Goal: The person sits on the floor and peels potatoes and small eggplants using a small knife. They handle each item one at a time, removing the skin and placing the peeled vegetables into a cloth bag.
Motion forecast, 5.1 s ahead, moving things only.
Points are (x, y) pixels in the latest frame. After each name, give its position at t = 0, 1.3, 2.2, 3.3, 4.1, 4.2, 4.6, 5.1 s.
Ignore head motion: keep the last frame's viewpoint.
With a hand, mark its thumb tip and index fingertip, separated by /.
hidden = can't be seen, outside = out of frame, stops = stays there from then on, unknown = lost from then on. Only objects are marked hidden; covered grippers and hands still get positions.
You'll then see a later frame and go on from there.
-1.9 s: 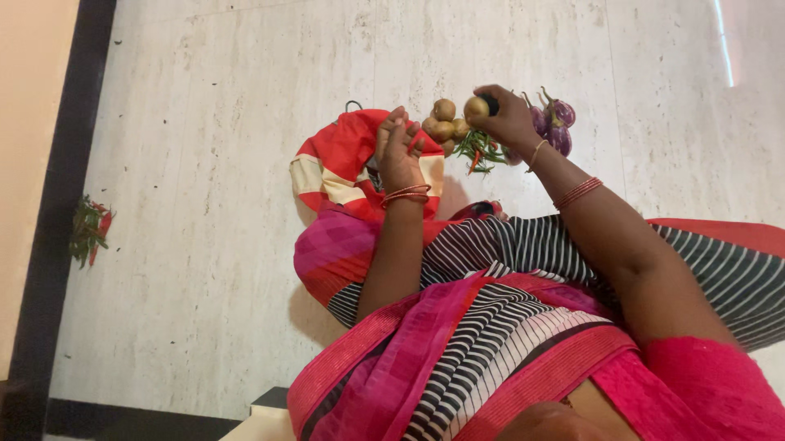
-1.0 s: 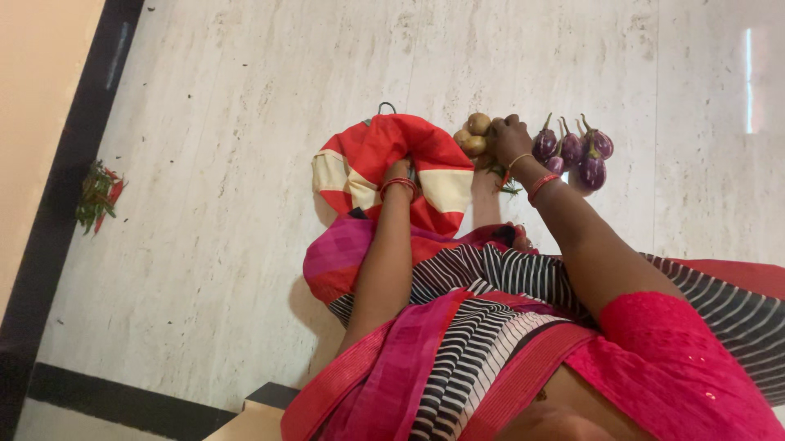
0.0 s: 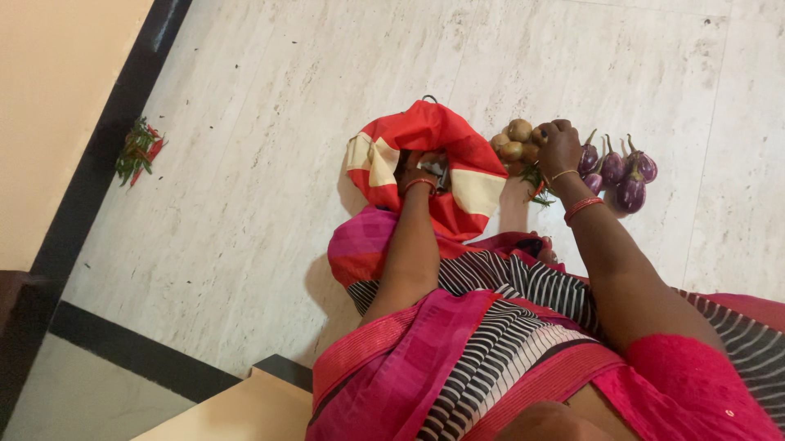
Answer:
small purple striped eggplant: hidden hidden hidden (519, 107) (517, 70) (519, 64) (559, 72) (592, 181)
small blue cloth: hidden hidden hidden (593, 105) outside outside (686, 309) (661, 192)
small round potato: (540, 135) (572, 149) stops
red and cream cloth bag: (427, 169) (434, 177) (432, 180) (456, 179) stops
left hand: (436, 168)/(428, 143) (433, 160)/(413, 131) (415, 159)/(404, 127) (513, 124)/(522, 89) (519, 82)/(512, 48) (519, 78)/(512, 42) (557, 92)/(553, 48) (586, 196)/(592, 153)
right hand: (542, 135)/(536, 126) (583, 148)/(571, 136) (580, 149)/(569, 137) (600, 103)/(589, 87) outside outside outside (667, 208)/(655, 200)

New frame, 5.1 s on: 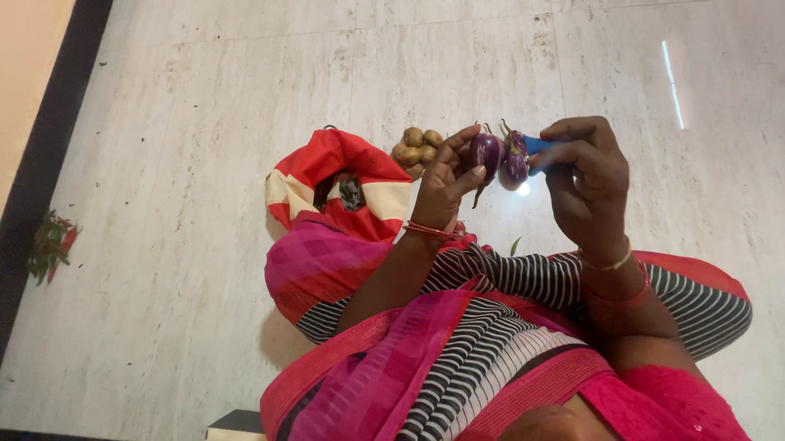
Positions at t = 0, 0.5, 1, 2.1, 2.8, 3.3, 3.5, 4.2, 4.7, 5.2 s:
small purple striped eggplant: (486, 156) (454, 143) (442, 136) (477, 151) (460, 142) (486, 152) (506, 164) (467, 145) (444, 138) (468, 148)
small blue cloth: (537, 149) (468, 144) (483, 175) (486, 142) (479, 158) (503, 149) (514, 136) (480, 140) (472, 149) (485, 153)
left hand: (484, 171)/(479, 129) (461, 158)/(444, 120) (429, 138)/(432, 128) (475, 157)/(478, 147) (446, 147)/(452, 119) (495, 175)/(480, 133) (514, 190)/(502, 146) (475, 165)/(459, 129) (436, 151)/(426, 117) (473, 166)/(461, 125)
right hand: (548, 164)/(533, 158) (479, 168)/(471, 154) (501, 180)/(496, 172) (493, 156)/(494, 147) (478, 164)/(480, 158) (504, 148)/(506, 142) (524, 138)/(526, 132) (489, 157)/(491, 149) (474, 165)/(476, 160) (484, 160)/(490, 156)

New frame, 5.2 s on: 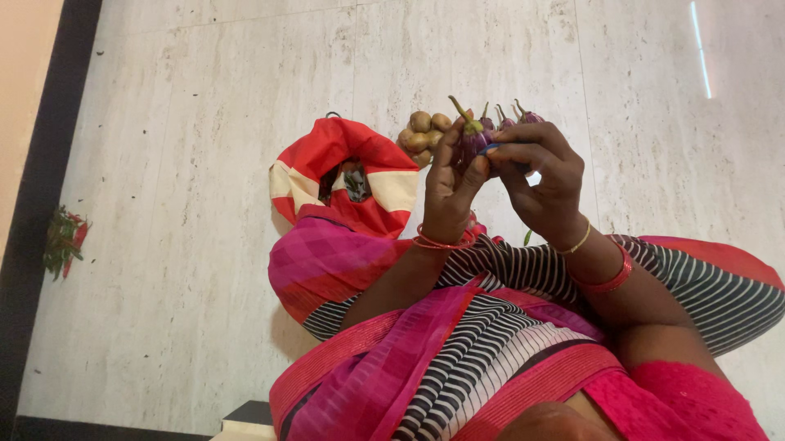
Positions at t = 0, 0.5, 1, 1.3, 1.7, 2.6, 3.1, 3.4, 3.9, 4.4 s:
small purple striped eggplant: (475, 142) (507, 171) (483, 154) (453, 139) (460, 142) (518, 173) (466, 144) (450, 140) (470, 144) (503, 161)
small blue cloth: (492, 148) (516, 134) (493, 138) (472, 150) (478, 157) (531, 128) (482, 145) (473, 151) (486, 154) (510, 135)
left hand: (480, 161)/(467, 118) (520, 191)/(503, 129) (494, 171)/(463, 117) (448, 153)/(412, 112) (443, 147)/(441, 112) (525, 196)/(514, 132) (475, 162)/(453, 115) (438, 150)/(426, 111) (460, 157)/(454, 109) (508, 177)/(501, 129)
right hand: (491, 155)/(497, 151) (523, 138)/(526, 135) (501, 151)/(503, 143) (478, 166)/(476, 159) (482, 160)/(484, 155) (537, 128)/(540, 124) (490, 157)/(489, 150) (481, 164)/(479, 157) (489, 158)/(488, 152) (518, 138)/(520, 135)

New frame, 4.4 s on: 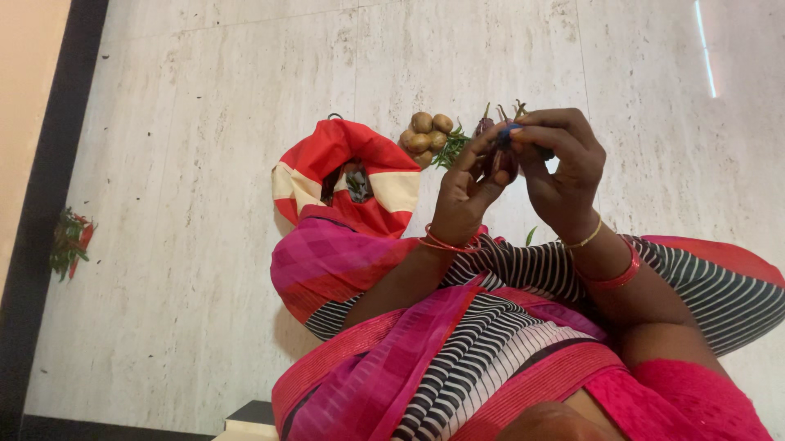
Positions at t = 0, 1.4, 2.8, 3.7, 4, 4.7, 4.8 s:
small purple striped eggplant: (503, 160) (463, 143) (456, 142) (482, 154) (501, 160) (455, 143) (448, 146)
small blue cloth: (509, 135) (478, 161) (473, 154) (495, 143) (503, 139) (467, 157) (462, 164)
left hand: (508, 177)/(501, 129) (455, 150)/(444, 115) (443, 151)/(428, 114) (483, 159)/(477, 119) (510, 177)/(502, 130) (442, 146)/(435, 116) (431, 145)/(425, 117)
right hand: (517, 137)/(519, 134) (484, 164)/(484, 159) (479, 165)/(477, 159) (492, 150)/(495, 145) (513, 138)/(514, 134) (474, 169)/(472, 162) (470, 174)/(468, 169)

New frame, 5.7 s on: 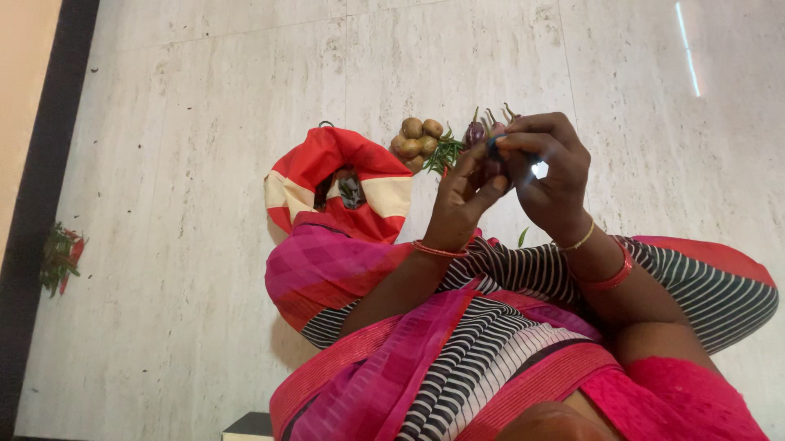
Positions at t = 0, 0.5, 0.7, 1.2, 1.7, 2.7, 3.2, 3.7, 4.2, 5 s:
small purple striped eggplant: (491, 163) (466, 147) (448, 144) (462, 150) (490, 156) (458, 148) (494, 165) (445, 146) (468, 150) (453, 149)
small blue cloth: (494, 146) (478, 149) (465, 161) (480, 166) (478, 165) (474, 163) (493, 146) (461, 161) (482, 160) (468, 154)
left hand: (501, 182)/(495, 137) (473, 160)/(459, 122) (438, 149)/(427, 117) (453, 156)/(450, 117) (502, 175)/(490, 129) (453, 154)/(441, 126) (502, 178)/(497, 141) (440, 155)/(424, 125) (467, 157)/(458, 125) (447, 156)/(431, 124)
right hand: (505, 146)/(505, 142) (487, 162)/(486, 155) (473, 172)/(471, 166) (481, 163)/(481, 158) (503, 145)/(503, 140) (483, 163)/(480, 155) (505, 143)/(505, 137) (473, 168)/(471, 160) (488, 157)/(489, 149) (476, 167)/(476, 159)

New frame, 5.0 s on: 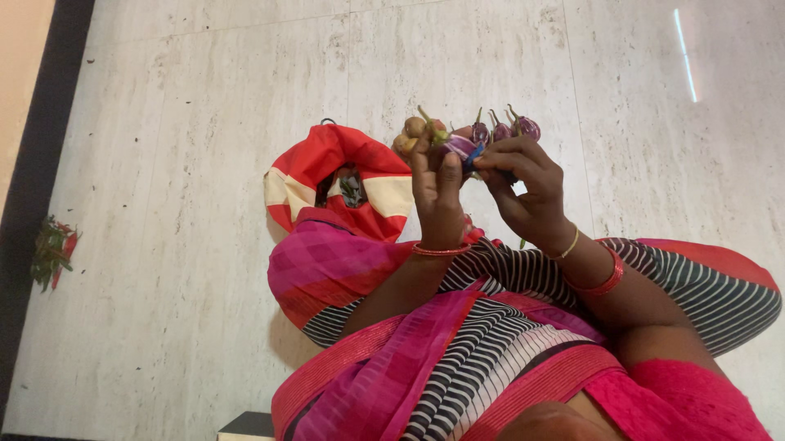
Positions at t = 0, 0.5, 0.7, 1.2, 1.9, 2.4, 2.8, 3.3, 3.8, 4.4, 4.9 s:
small purple striped eggplant: (459, 149) (481, 157) (504, 168) (459, 149) (502, 169) (454, 148) (463, 149) (495, 160) (460, 147) (508, 166) (457, 153)
small blue cloth: (475, 154) (492, 159) (506, 147) (474, 160) (507, 146) (468, 163) (477, 170) (496, 152) (477, 164) (509, 148) (478, 169)
left hand: (453, 156)/(437, 123) (477, 165)/(469, 135) (502, 177)/(497, 144) (456, 158)/(440, 126) (509, 181)/(499, 146) (450, 159)/(429, 129) (458, 160)/(438, 126) (502, 178)/(490, 142) (455, 160)/(433, 126) (517, 186)/(503, 144) (455, 162)/(432, 130)
right hand: (482, 168)/(482, 160) (499, 155)/(501, 148) (514, 143)/(516, 137) (484, 167)/(484, 159) (515, 144)/(516, 136) (479, 170)/(479, 161) (486, 164)/(485, 156) (505, 150)/(508, 144) (488, 164)/(487, 156) (519, 144)/(519, 136) (487, 167)/(486, 158)

